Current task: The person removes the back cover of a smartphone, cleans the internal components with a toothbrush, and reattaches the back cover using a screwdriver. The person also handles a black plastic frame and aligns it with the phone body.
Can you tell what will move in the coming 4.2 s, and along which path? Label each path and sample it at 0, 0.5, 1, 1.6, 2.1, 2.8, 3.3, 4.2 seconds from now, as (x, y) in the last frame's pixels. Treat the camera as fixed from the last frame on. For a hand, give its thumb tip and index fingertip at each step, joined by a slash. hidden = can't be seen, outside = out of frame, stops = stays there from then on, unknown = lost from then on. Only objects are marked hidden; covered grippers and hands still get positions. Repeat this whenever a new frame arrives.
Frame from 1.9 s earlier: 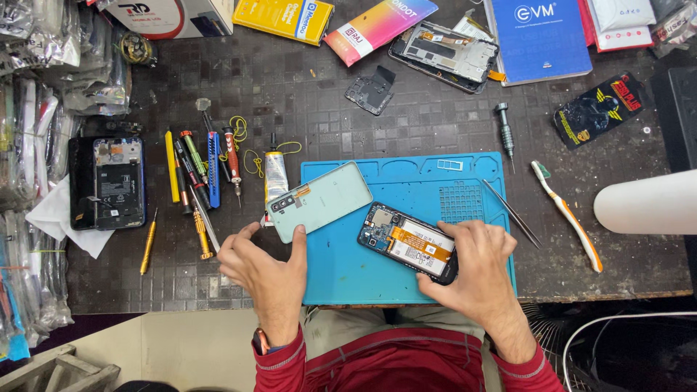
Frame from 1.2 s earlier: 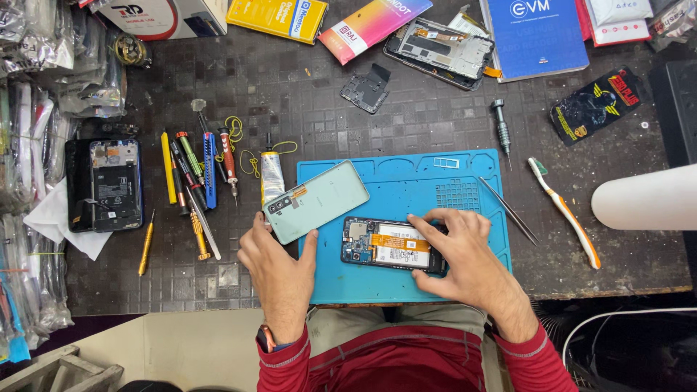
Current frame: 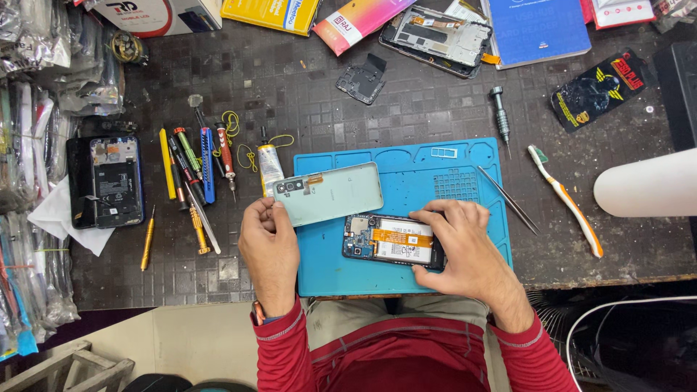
mint green phone back cover: (328, 195) (272, 196) (231, 211) (239, 210) stops
small black plastic motherboard frame: (362, 79) (362, 79) (362, 79) (362, 79) (362, 79) (362, 79) (374, 81) (396, 72)
left hand: (277, 205)/(273, 202) (221, 220)/(219, 216) (189, 242)/(185, 239) (203, 237)/(182, 239) (225, 232)/(201, 233) (243, 228)/(220, 229) (366, 84)/(379, 59) (394, 65)/(388, 59)

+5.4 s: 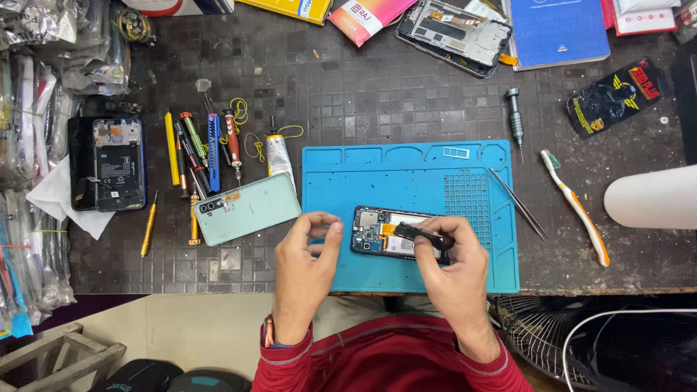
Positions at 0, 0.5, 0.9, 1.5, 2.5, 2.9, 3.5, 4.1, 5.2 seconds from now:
opened smartphone with white battery and orange flex cable: (402, 234) (402, 234) (404, 235) (406, 235) (405, 231) (410, 236) (408, 232) (426, 238) (443, 252)
small black plastic motherboard frame: (419, 235) (384, 243) (373, 233) (373, 231) (370, 229) (373, 231) (399, 225) (421, 233) (442, 230)
left hand: (338, 227)/(333, 221) (343, 242)/(340, 232) (347, 245)/(340, 229) (352, 249)/(343, 234) (354, 253)/(345, 239) (355, 250)/(345, 231) (387, 236)/(385, 220) (417, 241)/(410, 226) (407, 239)/(409, 222)
right hand: (419, 238)/(427, 230) (388, 237)/(389, 219) (379, 230)/(381, 218) (374, 219)/(373, 204) (370, 257)/(374, 200) (373, 255)/(377, 208) (388, 247)/(404, 205) (451, 231)/(431, 219) (477, 223)/(456, 211)

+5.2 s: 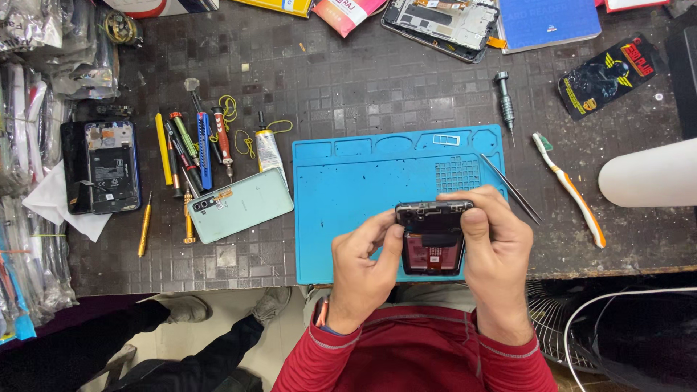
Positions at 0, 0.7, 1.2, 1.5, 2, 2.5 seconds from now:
opened smartphone with white battery and orange flex cable: (433, 240) (426, 255) (418, 268) (419, 277) (419, 280) (431, 258)
small black plastic motherboard frame: (433, 218) (427, 226) (409, 266) (406, 280) (406, 283) (435, 225)
left hand: (398, 228)/(400, 211) (394, 231)/(406, 218) (405, 271)/(386, 247) (380, 277)/(367, 254) (383, 282)/(369, 250) (395, 244)/(406, 226)
right hand: (465, 209)/(446, 198) (446, 232)/(441, 197) (421, 282)/(468, 252) (413, 288)/(436, 266) (415, 287)/(435, 276) (465, 241)/(472, 239)

